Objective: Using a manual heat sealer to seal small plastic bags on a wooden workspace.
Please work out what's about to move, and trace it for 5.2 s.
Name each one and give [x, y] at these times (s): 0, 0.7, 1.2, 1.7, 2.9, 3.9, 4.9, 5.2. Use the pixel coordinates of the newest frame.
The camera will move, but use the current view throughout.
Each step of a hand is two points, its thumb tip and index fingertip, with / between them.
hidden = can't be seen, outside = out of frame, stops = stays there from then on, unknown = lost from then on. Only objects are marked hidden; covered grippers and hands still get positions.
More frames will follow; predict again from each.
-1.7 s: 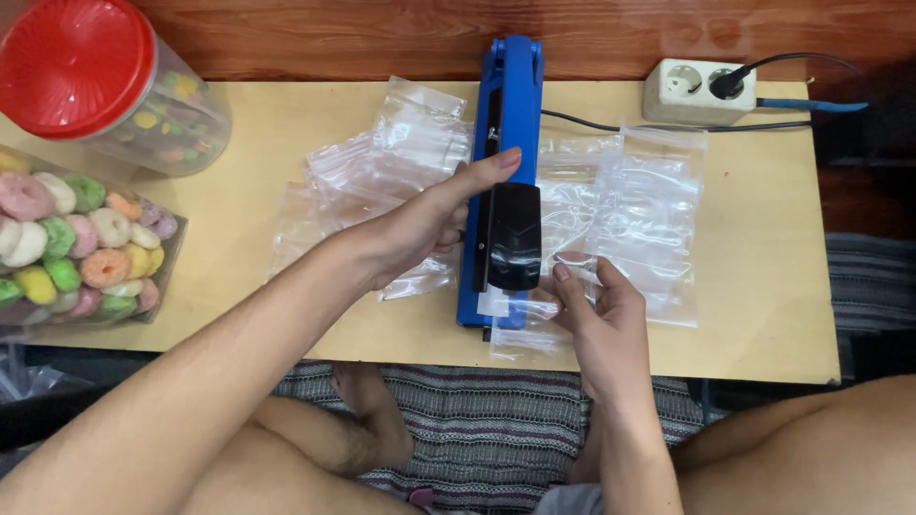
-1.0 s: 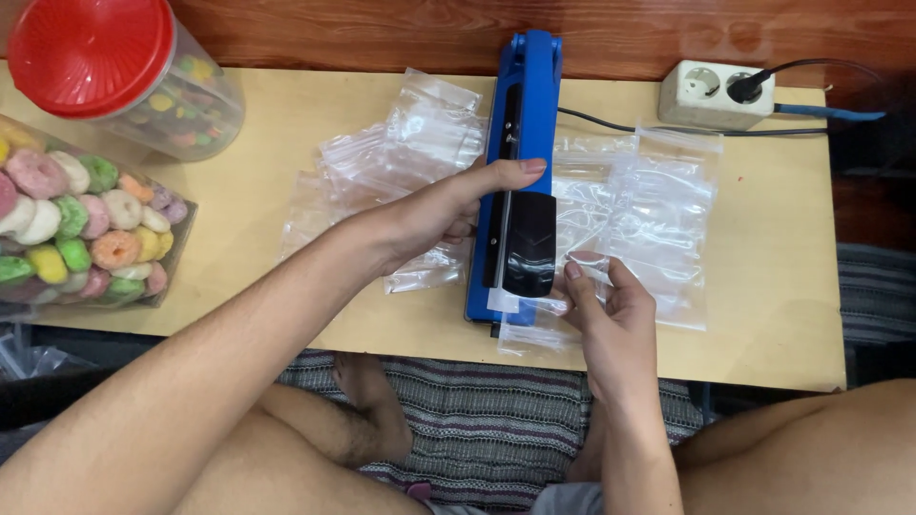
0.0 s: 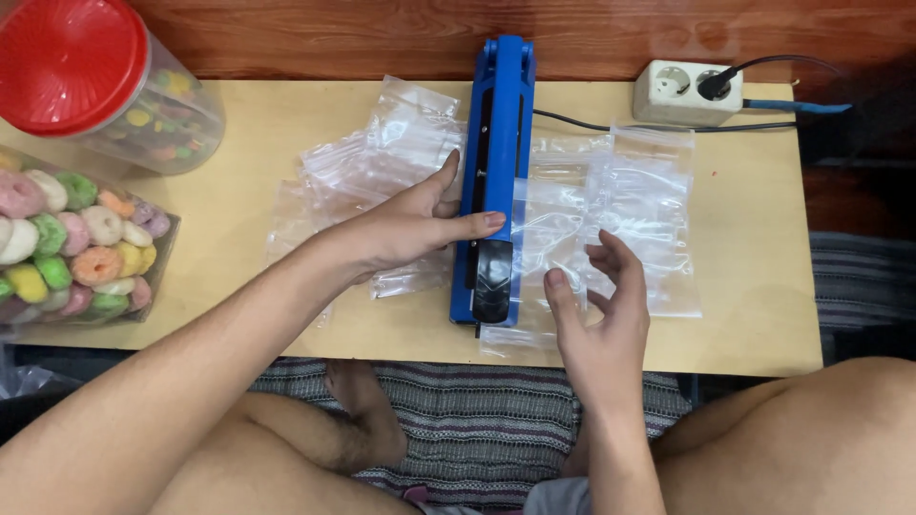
clear plastic zip bag: [541, 269] [541, 269] [541, 269] [541, 269] [541, 269] [543, 273] [691, 298] [701, 305]
left hand: [513, 216]/[462, 150] [515, 267]/[432, 162] [510, 270]/[434, 164] [512, 274]/[463, 164] [508, 270]/[479, 166] [410, 176]/[408, 149] [634, 305]/[633, 312] [657, 275]/[652, 291]
right hand: [549, 270]/[604, 239] [500, 294]/[569, 222] [494, 301]/[587, 228] [494, 303]/[592, 229] [498, 301]/[595, 227] [561, 285]/[590, 232] [716, 322]/[767, 261] [728, 327]/[773, 266]

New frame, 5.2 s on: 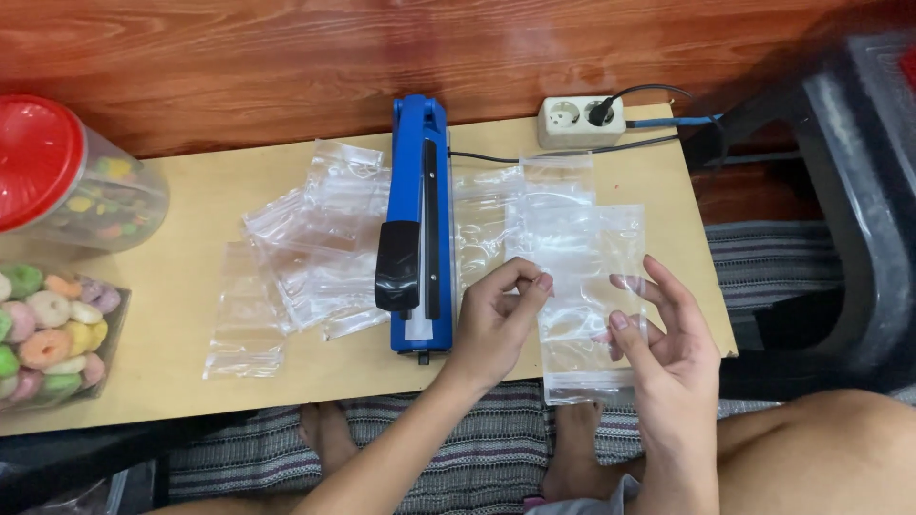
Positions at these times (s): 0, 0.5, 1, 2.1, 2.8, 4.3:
clear plastic zip bag: [593, 303] [585, 310] [579, 315] [558, 296] [578, 285] [565, 259]
left hand: [549, 282]/[551, 296] [540, 239]/[527, 282] [513, 232]/[516, 290] [553, 328]/[552, 308] [551, 309]/[560, 301] [569, 331]/[553, 321]
right hand: [614, 319]/[646, 262] [606, 323]/[634, 266] [607, 326]/[627, 274] [559, 322]/[567, 285] [565, 309]/[570, 281] [536, 349]/[543, 288]

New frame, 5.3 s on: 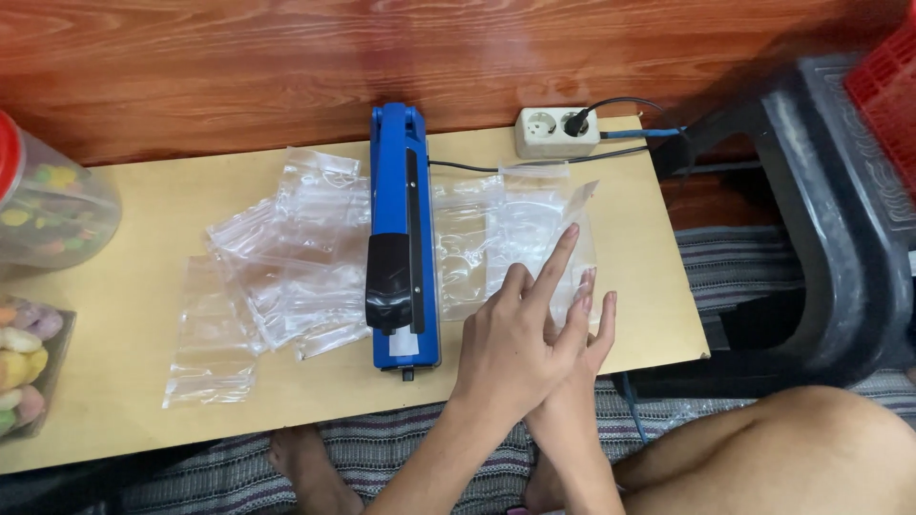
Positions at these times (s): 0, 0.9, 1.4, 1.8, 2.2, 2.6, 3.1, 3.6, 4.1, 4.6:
clear plastic zip bag: [570, 265] [549, 275] [564, 296] [547, 341] [524, 322] [449, 310] [443, 294] [445, 281] stops
left hand: [582, 302]/[573, 228] [539, 299]/[509, 221] [523, 320]/[505, 236] [492, 291]/[498, 319] [432, 404]/[446, 441] [293, 248]/[316, 284] [304, 133]/[336, 162] [338, 148]/[384, 237] [382, 177]/[388, 227] [399, 199]/[386, 232]
right hand: [509, 340]/[536, 282] [531, 368]/[529, 374] [585, 323]/[585, 296] [579, 339]/[570, 334] [550, 311]/[541, 311] [466, 297]/[459, 288] [465, 287]/[456, 279] [468, 281]/[461, 273] stops

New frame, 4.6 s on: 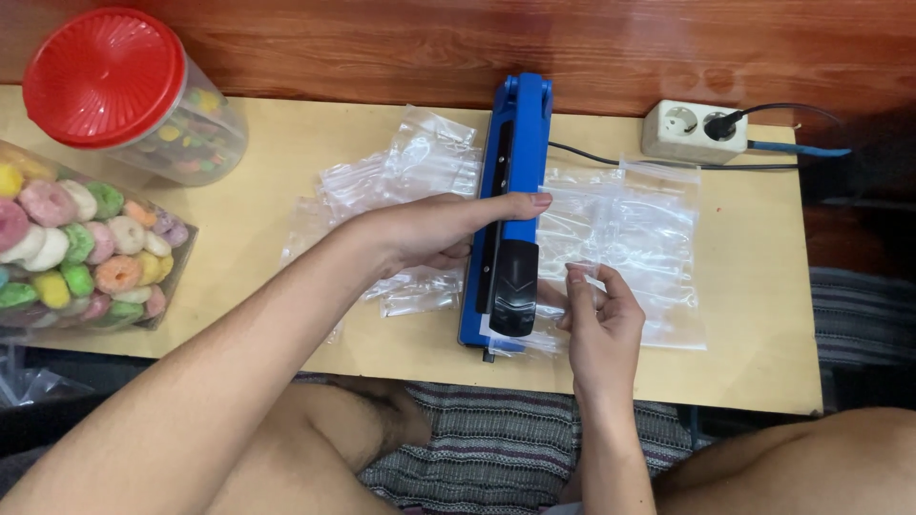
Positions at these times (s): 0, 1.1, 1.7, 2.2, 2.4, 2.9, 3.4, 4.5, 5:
clear plastic zip bag: [545, 272] [560, 290] [560, 290] [560, 290] [560, 290] [560, 290] [560, 290] [601, 298] [717, 311]
left hand: [575, 192]/[511, 217] [540, 235]/[524, 229] [566, 243]/[501, 223] [554, 244]/[490, 223] [555, 243]/[490, 223] [556, 241]/[489, 224] [555, 238]/[489, 222] [448, 126]/[448, 130] [435, 149]/[442, 143]
right hand: [576, 277]/[571, 266] [758, 342]/[726, 405] [480, 279]/[517, 330] [479, 280]/[514, 331] [481, 277]/[514, 328] [480, 277]/[511, 333] [600, 259]/[621, 247] [606, 276]/[604, 253] [717, 280]/[705, 248]

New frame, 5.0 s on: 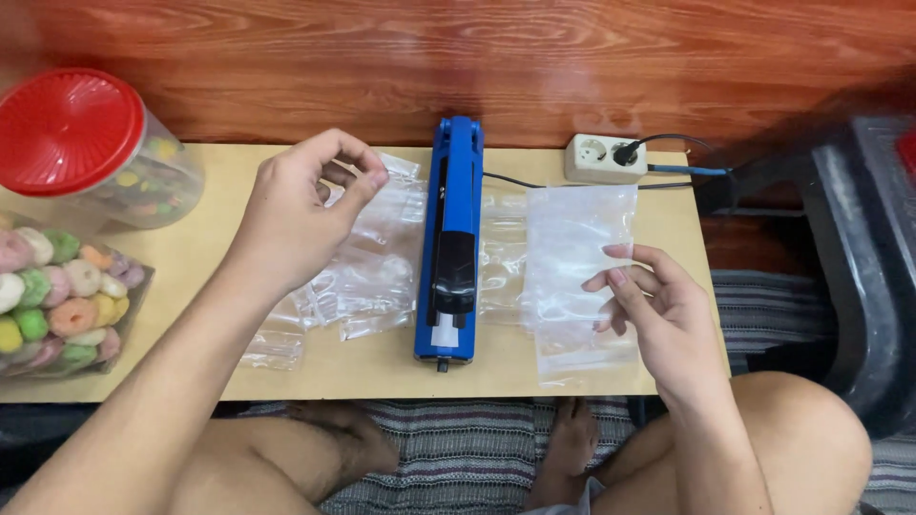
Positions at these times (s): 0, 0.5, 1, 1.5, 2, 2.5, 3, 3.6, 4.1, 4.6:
clear plastic zip bag: [581, 283] [607, 278] [627, 283] [643, 285] [639, 287] [641, 291] [635, 293] [628, 294] [626, 295] [619, 297]
left hand: [372, 177]/[377, 172] [444, 223]/[436, 193] [597, 324]/[561, 294] [587, 278]/[578, 313] [580, 257]/[570, 298] [575, 247]/[569, 287] [588, 239]/[573, 281] [561, 225]/[561, 272] [521, 224]/[558, 265] [531, 228]/[555, 278]
right hand: [616, 274]/[606, 249] [620, 271]/[612, 255] [635, 274]/[626, 258] [650, 274]/[646, 254] [645, 278]/[639, 259] [646, 281]/[640, 262] [641, 283]/[634, 265] [634, 287]/[628, 269] [635, 287]/[628, 267] [629, 286]/[622, 271]

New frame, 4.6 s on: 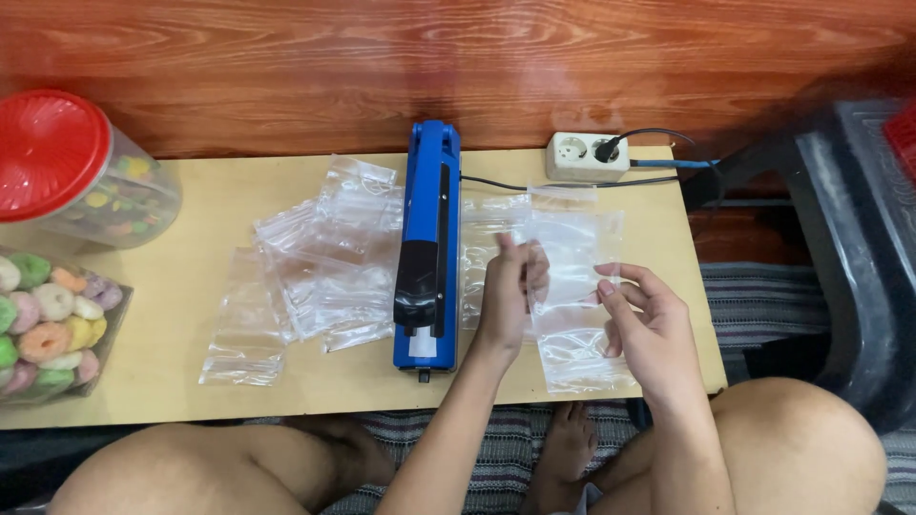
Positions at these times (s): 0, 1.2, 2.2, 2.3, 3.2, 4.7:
clear plastic zip bag: [580, 300] [582, 289] [582, 302] [583, 299] [601, 291] [594, 267]
left hand: [504, 229]/[532, 280] [541, 244]/[547, 283] [530, 234]/[539, 283] [530, 230]/[541, 277] [557, 242]/[561, 287] [604, 359]/[597, 297]
right hand: [606, 286]/[600, 270] [611, 277]/[607, 262] [619, 291]/[613, 278] [616, 291]/[611, 276] [642, 278]/[628, 270] [596, 284]/[590, 261]

